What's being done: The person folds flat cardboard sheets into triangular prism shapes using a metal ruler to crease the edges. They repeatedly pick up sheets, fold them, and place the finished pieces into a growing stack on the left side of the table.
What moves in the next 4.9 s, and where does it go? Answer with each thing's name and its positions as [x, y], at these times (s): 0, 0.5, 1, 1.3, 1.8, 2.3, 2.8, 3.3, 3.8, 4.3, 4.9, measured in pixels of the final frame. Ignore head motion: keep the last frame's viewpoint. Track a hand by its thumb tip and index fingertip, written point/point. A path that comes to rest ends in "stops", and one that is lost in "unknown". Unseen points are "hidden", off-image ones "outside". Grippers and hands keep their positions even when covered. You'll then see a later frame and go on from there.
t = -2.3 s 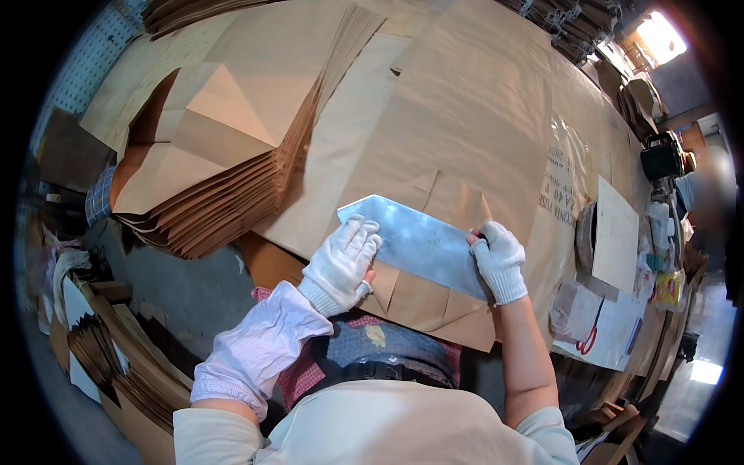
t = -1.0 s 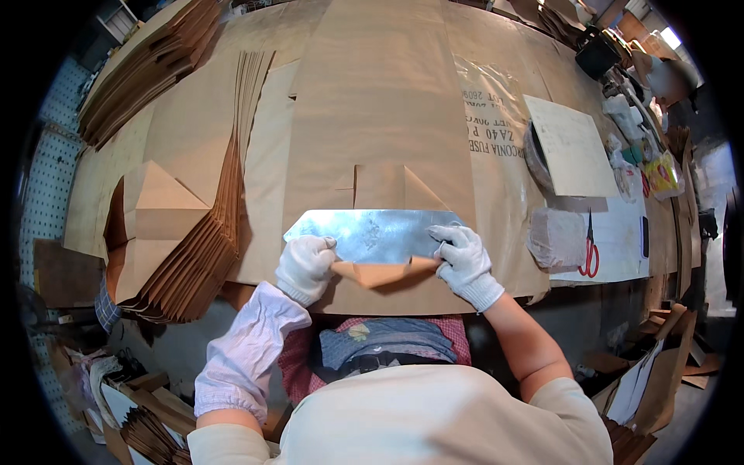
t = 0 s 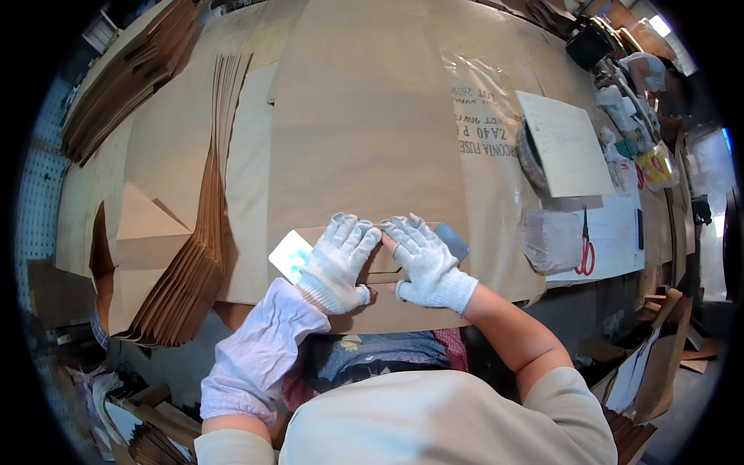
pointed metal ruler plate: [370, 251] [381, 199] [451, 146] [439, 147] [486, 149] stops
brown paper bag sheet: [366, 145] [370, 155] [361, 140] [349, 137] [157, 147] [166, 177] stops
brown paper bag sheet: hidden [313, 295] [313, 295] [313, 295] [313, 295] [339, 178] [361, 183] [364, 179] [365, 181] [363, 167] [365, 143]
left hand: [367, 284]/[375, 233] [291, 262]/[279, 246] [290, 222]/[293, 217] [276, 200]/[279, 197] [63, 205]/[67, 198] [95, 283]/[84, 276] [284, 264]/[285, 236] [266, 265]/[283, 244] [264, 269]/[283, 246] [254, 279]/[276, 259] [281, 233]/[274, 245]
right hand: [400, 273]/[388, 227] [440, 203]/[455, 184] [455, 251]/[459, 219] [444, 285]/[440, 228] [223, 210]/[207, 195] [298, 258]/[282, 223] [449, 258]/[475, 243] [458, 265]/[461, 245] [465, 246]/[466, 228] [455, 262]/[455, 254] [468, 241]/[476, 237]

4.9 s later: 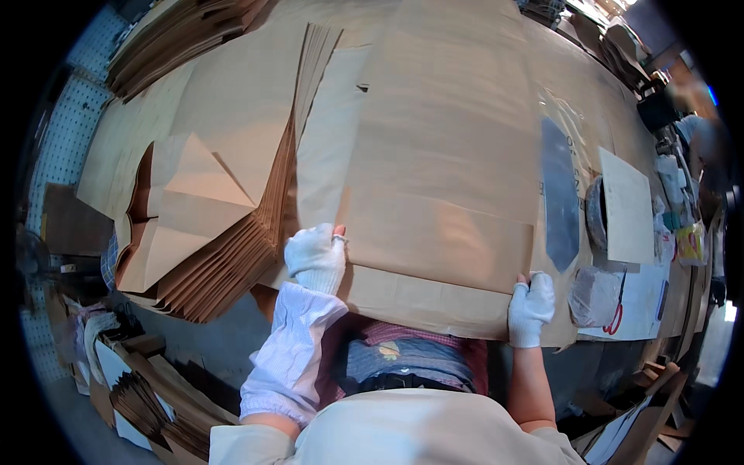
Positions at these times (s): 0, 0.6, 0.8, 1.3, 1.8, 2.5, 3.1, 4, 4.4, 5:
brown paper bag sheet: [448, 157] [454, 159] [451, 163] [459, 160] [464, 168] [442, 187] [442, 177] [440, 180] [437, 177] [460, 175]
left hand: [342, 228]/[330, 238] [385, 248]/[396, 209] [418, 279]/[432, 223] [418, 235]/[413, 186] [403, 236]/[405, 191] [405, 321]/[410, 308] [440, 249]/[449, 215] [364, 278]/[363, 234] [371, 290]/[374, 239] [432, 277]/[439, 208]
right hand: [520, 279]/[529, 277] [451, 267]/[466, 225] [433, 265]/[448, 220] [499, 290]/[520, 256] [438, 300]/[444, 277] [550, 310]/[516, 271] [470, 292]/[492, 252] [442, 252]/[463, 209] [444, 248]/[461, 207] [567, 200]/[576, 203]

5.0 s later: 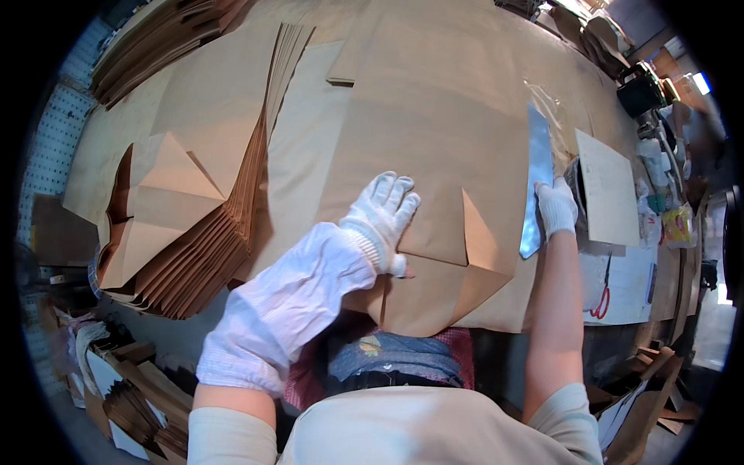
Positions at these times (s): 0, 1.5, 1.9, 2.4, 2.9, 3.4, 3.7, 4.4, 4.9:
pointed metal ruler plate: [536, 180] [419, 253] [430, 256] [415, 257] [421, 245] [423, 256] [419, 257] [524, 211] [493, 211]
brown paper bag sheet: [430, 163] [412, 151] [426, 141] [426, 153] [426, 144] [432, 153] [428, 141] [425, 182] [194, 120]
left hand: [406, 266]/[409, 196] [336, 285]/[349, 249] [336, 288]/[351, 253] [349, 279]/[358, 264] [376, 242]/[364, 191] [374, 288]/[402, 245] [391, 276]/[411, 234] [332, 235]/[334, 223] [92, 177]/[95, 173]
right hand: [544, 184]/[553, 187] [408, 267]/[419, 227] [402, 271]/[418, 229] [460, 295]/[459, 286] [454, 262]/[488, 228] [444, 293]/[448, 255] [430, 287]/[436, 245] [516, 263]/[532, 242] [247, 161]/[255, 157]

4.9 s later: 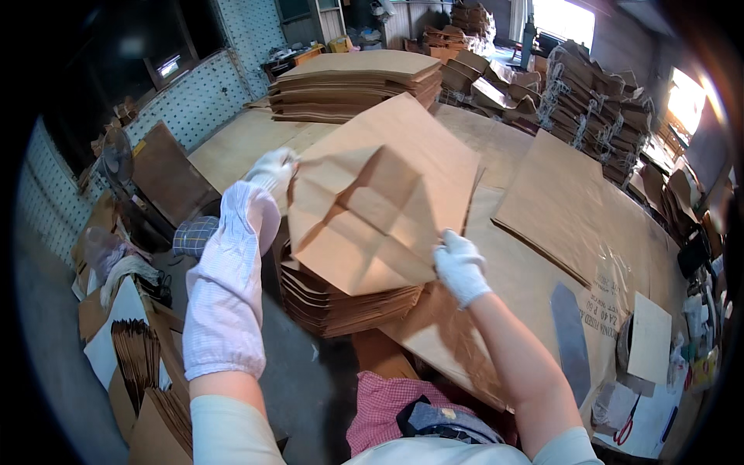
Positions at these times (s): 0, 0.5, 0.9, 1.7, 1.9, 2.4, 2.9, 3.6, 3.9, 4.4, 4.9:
pointed metal ruler plate: [571, 343] [571, 343] [571, 343] [577, 338] [570, 339] [574, 216] [574, 216] [574, 216] [574, 216] [519, 297] [545, 258]
stack of flat brown sheets: [556, 198] [556, 198] [556, 198] [556, 198] [556, 198] [561, 204] [558, 208] [540, 244] [522, 301] stops
left hand: [286, 168]/[290, 167] [225, 296]/[226, 270] [434, 354]/[445, 338] [512, 298]/[522, 292] [490, 243]/[492, 234] [491, 204]/[480, 212] [493, 191]/[486, 200] [455, 258]/[444, 267] [426, 337]/[412, 343] [433, 341]/[425, 320] [396, 300]/[407, 284]
right hand: [434, 251]/[436, 251] [611, 333]/[571, 293] [628, 362]/[598, 318] [564, 359]/[580, 353] [562, 370]/[576, 368] [592, 246]/[592, 249] [591, 252]/[585, 261] [575, 324]/[570, 326] [546, 402]/[550, 398] [513, 325]/[519, 302] [531, 336]/[538, 314]

